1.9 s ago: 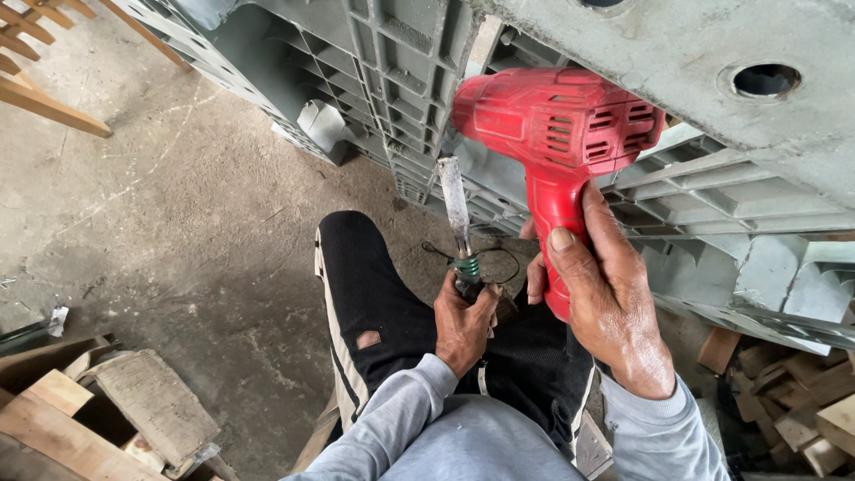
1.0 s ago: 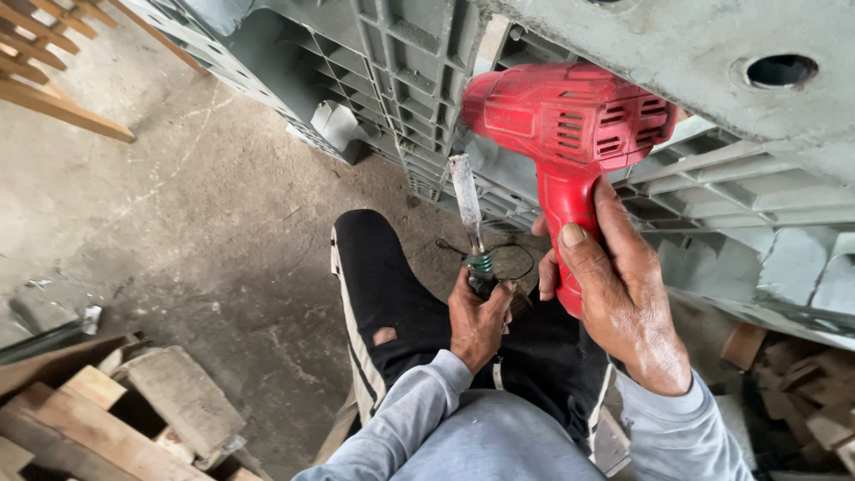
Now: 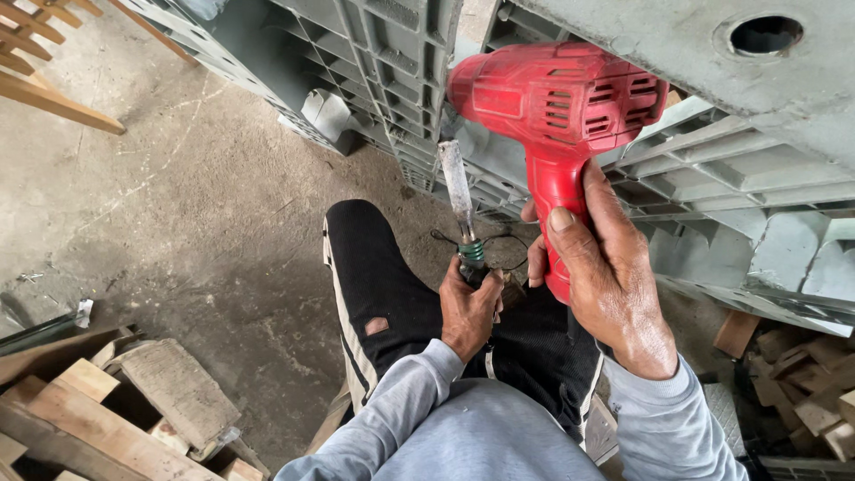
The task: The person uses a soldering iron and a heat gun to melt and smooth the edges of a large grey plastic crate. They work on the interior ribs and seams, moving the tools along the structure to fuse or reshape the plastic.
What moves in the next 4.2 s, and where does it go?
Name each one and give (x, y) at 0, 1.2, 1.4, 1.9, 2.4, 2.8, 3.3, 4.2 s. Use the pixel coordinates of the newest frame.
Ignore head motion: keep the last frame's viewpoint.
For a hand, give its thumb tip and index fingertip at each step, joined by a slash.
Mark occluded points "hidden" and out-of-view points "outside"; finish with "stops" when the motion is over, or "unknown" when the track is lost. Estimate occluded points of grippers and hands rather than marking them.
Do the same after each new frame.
red heat gun: (556, 123) (551, 148) (549, 153) (552, 153) (558, 158) (557, 148) (537, 105) (521, 85)
right hand: (558, 212)/(562, 143) (554, 241)/(556, 187) (548, 245)/(550, 192) (554, 243)/(557, 185) (557, 248)/(558, 198) (558, 239)/(557, 189) (545, 195)/(544, 131) (540, 171)/(544, 91)

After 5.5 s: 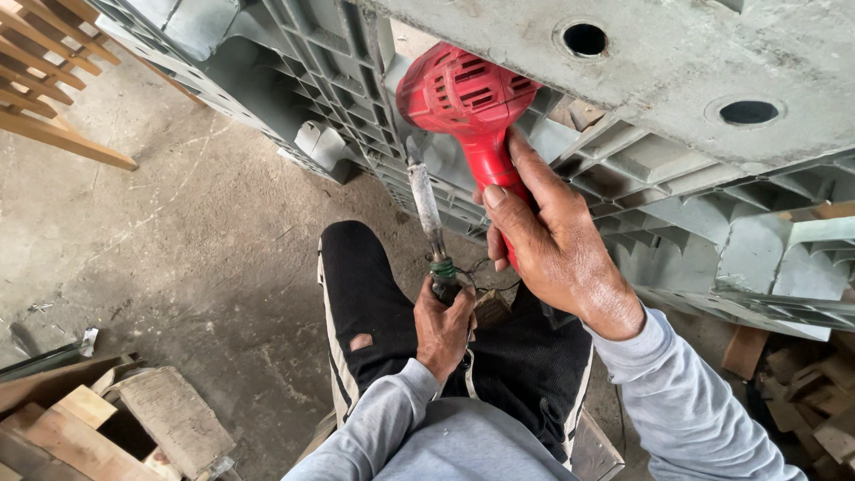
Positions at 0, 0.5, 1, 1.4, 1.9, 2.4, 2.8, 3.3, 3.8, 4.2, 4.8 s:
right hand: (493, 192)/(497, 117) (482, 183)/(477, 121) (483, 185)/(480, 120) (483, 185)/(483, 118) (482, 181)/(484, 115) (478, 181)/(484, 108) (485, 188)/(491, 112) (497, 195)/(504, 122) stops

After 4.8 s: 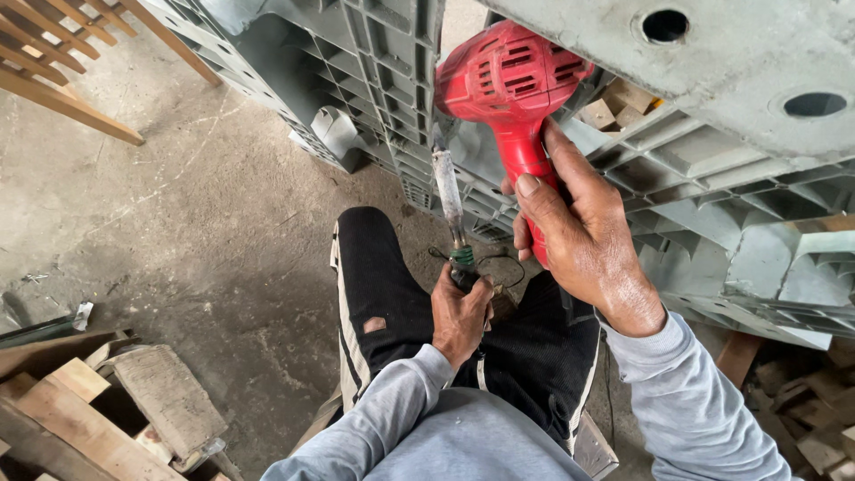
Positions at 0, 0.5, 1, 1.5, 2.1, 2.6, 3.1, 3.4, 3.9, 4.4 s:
red heat gun: (513, 100) (523, 109) (524, 108) (531, 116) (529, 147) (539, 205) (550, 205) (545, 197) (544, 207) (546, 205)
soldering iron with green and black handle: (454, 220) (456, 219) (457, 221) (465, 234) (446, 239) (445, 241) (450, 245) stops
left hand: (489, 275)/(477, 274) (492, 276)/(482, 274) (493, 277)/(483, 272) (500, 285)/(488, 287) (483, 286)/(475, 285) (480, 285)/(472, 287) (483, 289)/(475, 288) (477, 289)/(469, 285) (475, 289)/(465, 289) (475, 290)/(465, 291)
right hand: (526, 182)/(535, 114) (534, 191)/(545, 122) (536, 190)/(546, 125) (541, 195)/(547, 134) (543, 228)/(547, 164) (543, 283)/(539, 239) (551, 281)/(545, 239) (540, 271)/(540, 233) (541, 285)/(534, 249) (546, 282)/(537, 244)

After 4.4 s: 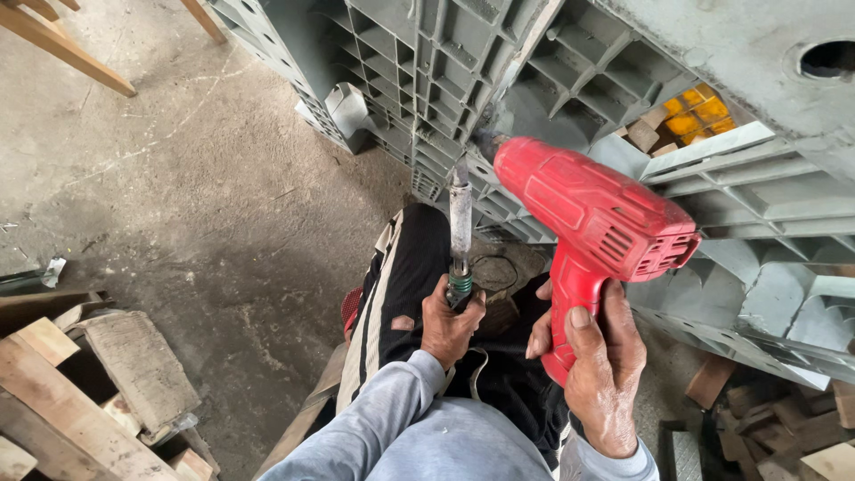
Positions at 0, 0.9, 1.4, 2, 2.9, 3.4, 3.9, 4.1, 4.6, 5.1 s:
red heat gun: (590, 224) (587, 216) (587, 214) (584, 198) (566, 93) (564, 82) (555, 81) (556, 83) (576, 89) (575, 99)
right hand: (583, 307)/(572, 263) (578, 297)/(569, 256) (578, 296)/(568, 255) (571, 281)/(566, 239) (577, 169)/(586, 91) (565, 159)/(583, 78) (560, 158)/(577, 79) (560, 158)/(577, 79) (576, 168)/(591, 88) (582, 178)/(592, 99)

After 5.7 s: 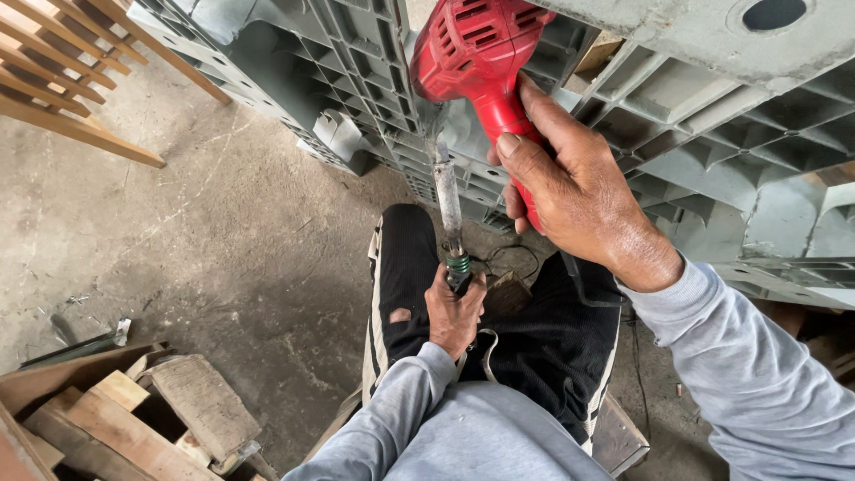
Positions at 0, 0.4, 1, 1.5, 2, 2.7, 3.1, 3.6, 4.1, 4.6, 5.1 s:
red heat gun: (486, 72) (491, 77) (495, 79) (502, 88) (507, 85) (511, 104) (509, 113) (512, 127) (529, 176) stops
right hand: (506, 141)/(505, 68) (512, 148)/(511, 73) (515, 151)/(507, 84) (519, 151)/(513, 82) (528, 151)/(522, 84) (536, 177)/(530, 108) (537, 191)/(534, 122) (543, 205)/(532, 148) (548, 256)/(541, 201) (551, 256)/(549, 199) (550, 253)/(548, 196)

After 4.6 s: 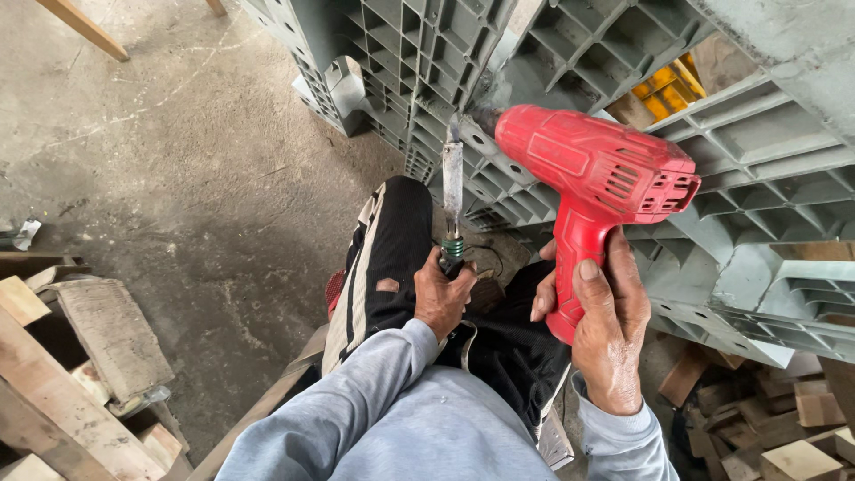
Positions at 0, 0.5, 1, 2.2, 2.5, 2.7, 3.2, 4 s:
red heat gun: (592, 180) (590, 178) (592, 169) (591, 156) (586, 143) (585, 140) (588, 139) (572, 54)
right hand: (590, 259)/(588, 206) (589, 256)/(589, 203) (586, 248)/(587, 195) (583, 235)/(587, 185) (578, 223)/(588, 171) (579, 219)/(592, 164) (579, 217)/(589, 163) (569, 136)/(585, 69)

